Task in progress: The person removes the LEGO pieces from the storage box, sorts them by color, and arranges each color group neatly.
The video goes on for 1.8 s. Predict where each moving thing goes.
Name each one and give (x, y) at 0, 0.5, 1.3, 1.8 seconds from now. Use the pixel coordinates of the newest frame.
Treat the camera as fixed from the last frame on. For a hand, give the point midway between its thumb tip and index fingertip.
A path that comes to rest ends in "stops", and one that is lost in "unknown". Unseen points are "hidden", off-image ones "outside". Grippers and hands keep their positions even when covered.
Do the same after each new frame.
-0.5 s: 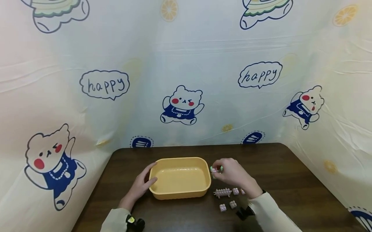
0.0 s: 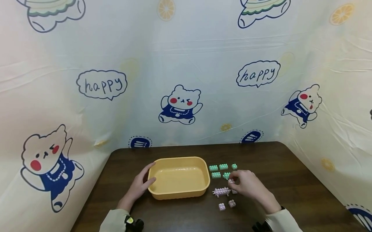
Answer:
small lilac LEGO brick: (231, 182) (240, 193) (241, 202) (241, 202)
right hand: (224, 182) (233, 194) (234, 203) (234, 204)

